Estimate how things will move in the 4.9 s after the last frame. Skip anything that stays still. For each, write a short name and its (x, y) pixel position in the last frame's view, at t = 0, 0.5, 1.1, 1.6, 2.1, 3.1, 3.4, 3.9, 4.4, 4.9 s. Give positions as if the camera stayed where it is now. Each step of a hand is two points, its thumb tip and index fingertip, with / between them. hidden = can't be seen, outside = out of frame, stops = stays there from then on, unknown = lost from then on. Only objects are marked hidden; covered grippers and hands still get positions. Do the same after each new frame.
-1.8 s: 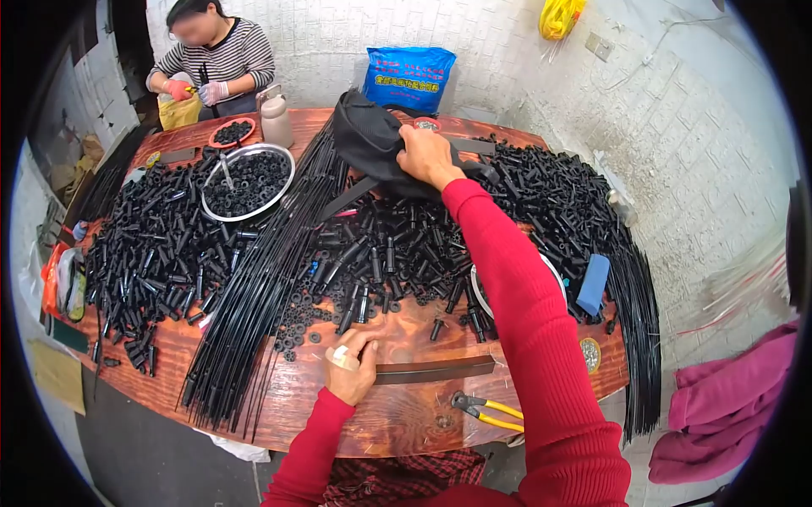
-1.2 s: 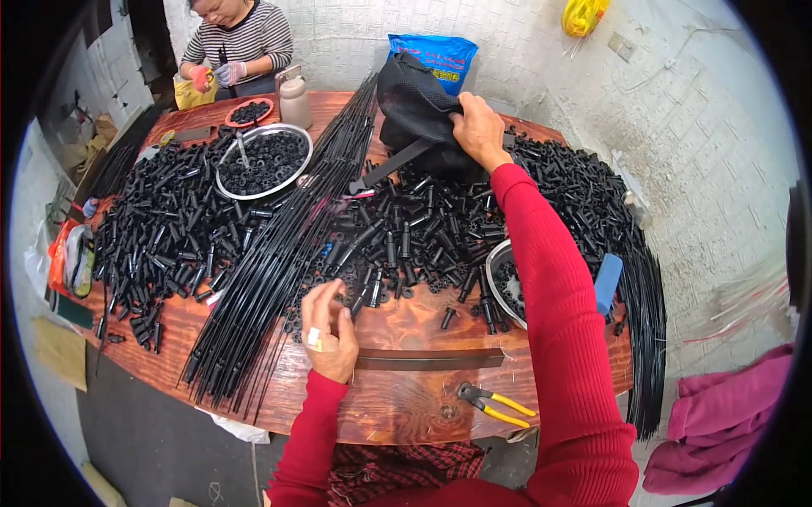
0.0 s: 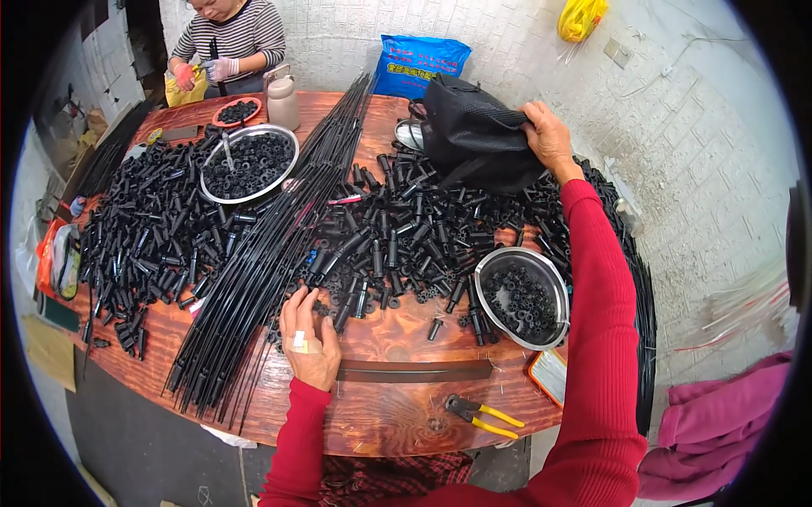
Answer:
black fabric bag: (477, 137) (520, 150) (518, 165) (534, 166) stops
steel bowl of black rings: (521, 298) (521, 298) (521, 298) (521, 298) (521, 298) (513, 287) (499, 268) (349, 236) (306, 273) (326, 290)
left hand: (325, 322)/(315, 293) (325, 322)/(317, 293) (322, 324)/(319, 299) (354, 322)/(335, 283) (359, 303)/(354, 263) (473, 286)/(464, 284) (444, 271)/(441, 268) (283, 256)/(287, 253) (251, 297)/(257, 291) (270, 314)/(278, 304)
right hand: (523, 126)/(520, 114) (566, 138)/(564, 128) (560, 182)/(561, 164) (505, 225)/(493, 186) (417, 310)/(402, 287) (547, 320)/(553, 311) (546, 306)/(548, 292) (546, 314)/(555, 305) (507, 284)/(512, 271) (494, 267)/(501, 253)

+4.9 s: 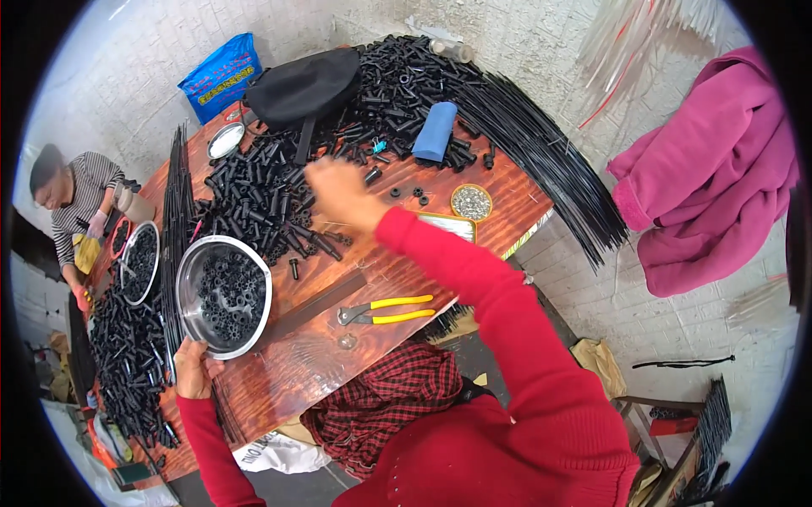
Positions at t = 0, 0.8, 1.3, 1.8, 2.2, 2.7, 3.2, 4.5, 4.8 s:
steel bowl of black rings: (223, 297) (237, 301) (236, 307) (238, 318) (240, 334) (246, 343) (249, 339) stops
blue rectangular block: (434, 132) (495, 107) (511, 121) stops
left hand: (201, 339)/(204, 329) (211, 345)/(213, 334) (211, 345)/(215, 337) (214, 361)/(216, 351) (217, 379)/(220, 365) (224, 386)/(227, 373) (227, 380)/(228, 368) (232, 385)/(232, 369) (233, 384)/(235, 369)
right hand: (326, 185)/(324, 170) (488, 117)/(506, 106) (480, 143)/(494, 128) (394, 163)/(416, 135) (304, 188)/(327, 155) (229, 218)/(236, 195) (421, 191)/(427, 169) (324, 258)/(313, 223) (283, 246)/(282, 234)

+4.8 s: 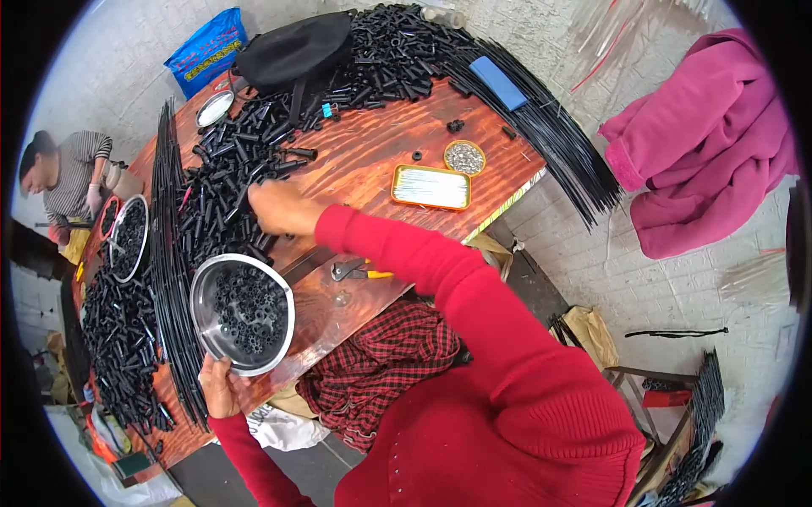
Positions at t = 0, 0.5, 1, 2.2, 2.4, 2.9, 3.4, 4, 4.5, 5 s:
steel bowl of black rings: (242, 314) (241, 316) (242, 339) (259, 321) (266, 320) (267, 336) (271, 337) (281, 343) (262, 343) (287, 248)
small black plastic tube fitting: (455, 125) (455, 125) (455, 125) (422, 108) (402, 133) (257, 169) (203, 212) (154, 342) hidden hidden
left hand: (224, 358)/(225, 343) (224, 360)/(224, 344) (227, 382)/(227, 366) (235, 364)/(235, 345) (242, 374)/(239, 355) (261, 374)/(260, 354) (267, 369)/(264, 350) (279, 371)/(274, 351) (258, 381)/(254, 360) (256, 290)/(261, 279)
right hand: (269, 210)/(268, 199) (398, 155)/(408, 145) (291, 184)/(290, 170) (416, 117)/(423, 110) (369, 126)/(387, 136) (260, 157)/(279, 167) (211, 210)/(216, 206) (161, 330)/(152, 314) (230, 227)/(225, 217) (473, 178)/(470, 170)

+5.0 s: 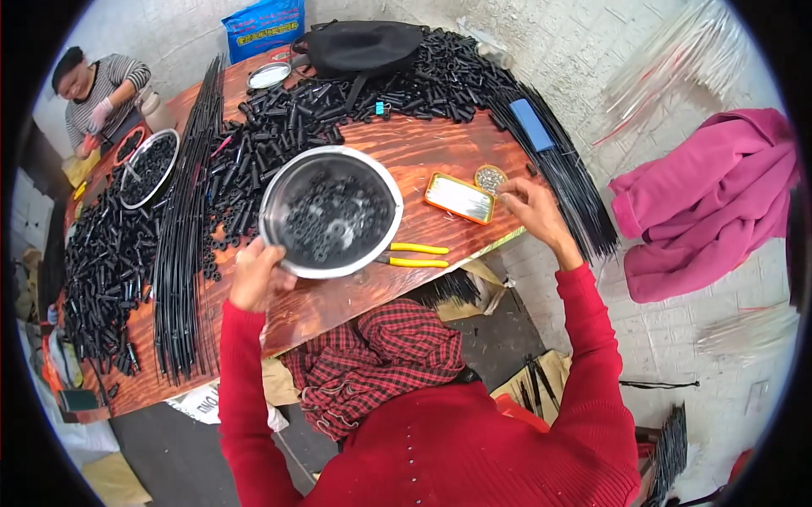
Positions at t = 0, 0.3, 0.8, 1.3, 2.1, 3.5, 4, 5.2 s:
steel bowl of black rings: (331, 212) (381, 158) (388, 128) (390, 127) (390, 127) (321, 146) (418, 128) (360, 126)
left hand: (280, 247)/(286, 239) (335, 182)/(335, 182) (344, 144)/(348, 154) (309, 256)/(310, 235) (328, 230)/(324, 210) (275, 240)/(252, 215) (277, 245)/(257, 220) (283, 246)/(261, 225)
right hand: (503, 198)/(501, 191) (506, 220)/(503, 213) (506, 238)/(503, 232) (430, 268)/(428, 245) (437, 149)/(445, 141) (369, 143)/(368, 147) (461, 124)/(464, 130) (406, 120)/(405, 126)

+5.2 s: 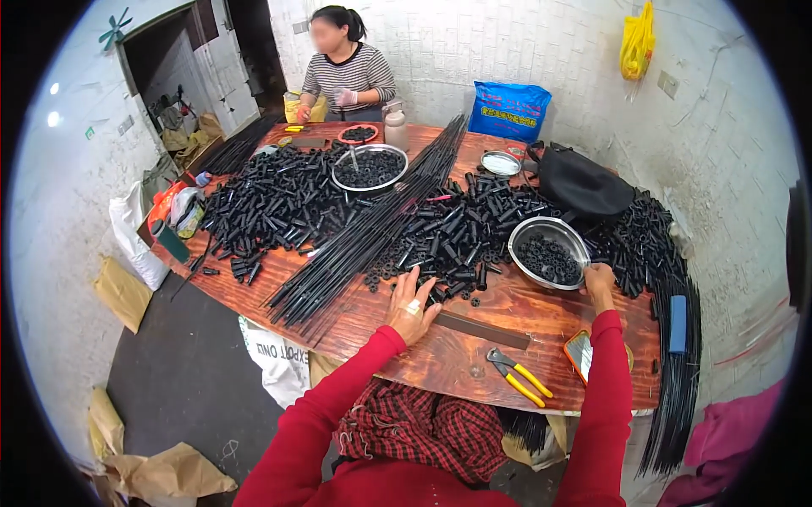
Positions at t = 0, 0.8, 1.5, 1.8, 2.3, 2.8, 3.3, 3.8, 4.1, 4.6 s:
blue rectangular block: (678, 323) (678, 323) (678, 323) (678, 323) (675, 321) (675, 283) (642, 252) stops
left hand: (437, 305)/(432, 278) (453, 329)/(467, 310) (444, 326)/(456, 314) (439, 337)/(451, 327) (421, 350)/(436, 341) (420, 348)/(435, 342) stops
right hand: (585, 267)/(582, 271) (590, 274)/(589, 276) (590, 393)/(588, 386) (653, 384)/(652, 378) (660, 345)/(680, 342) (663, 303)/(672, 307) (642, 272)/(656, 277) (663, 362)/(674, 360) (662, 359)/(668, 359) (663, 359)/(667, 360)

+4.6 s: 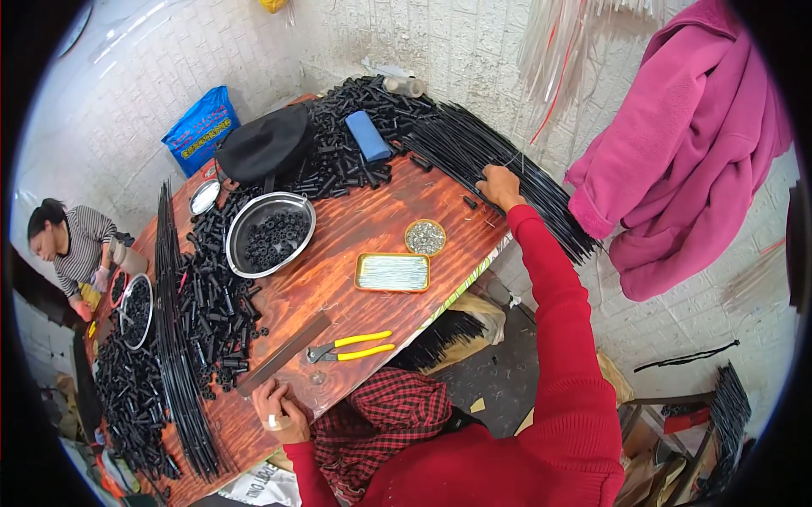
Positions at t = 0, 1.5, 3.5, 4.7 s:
handful of thin black rods: (492, 175) (436, 121) (209, 348) (227, 383)
left hand: (282, 400)/(284, 391) (279, 400)/(283, 391) (267, 412)/(262, 395) (224, 390)/(231, 379)
right hand: (480, 183)/(486, 180) (415, 92)/(418, 110) (243, 363)/(250, 367) (237, 383)/(248, 386)

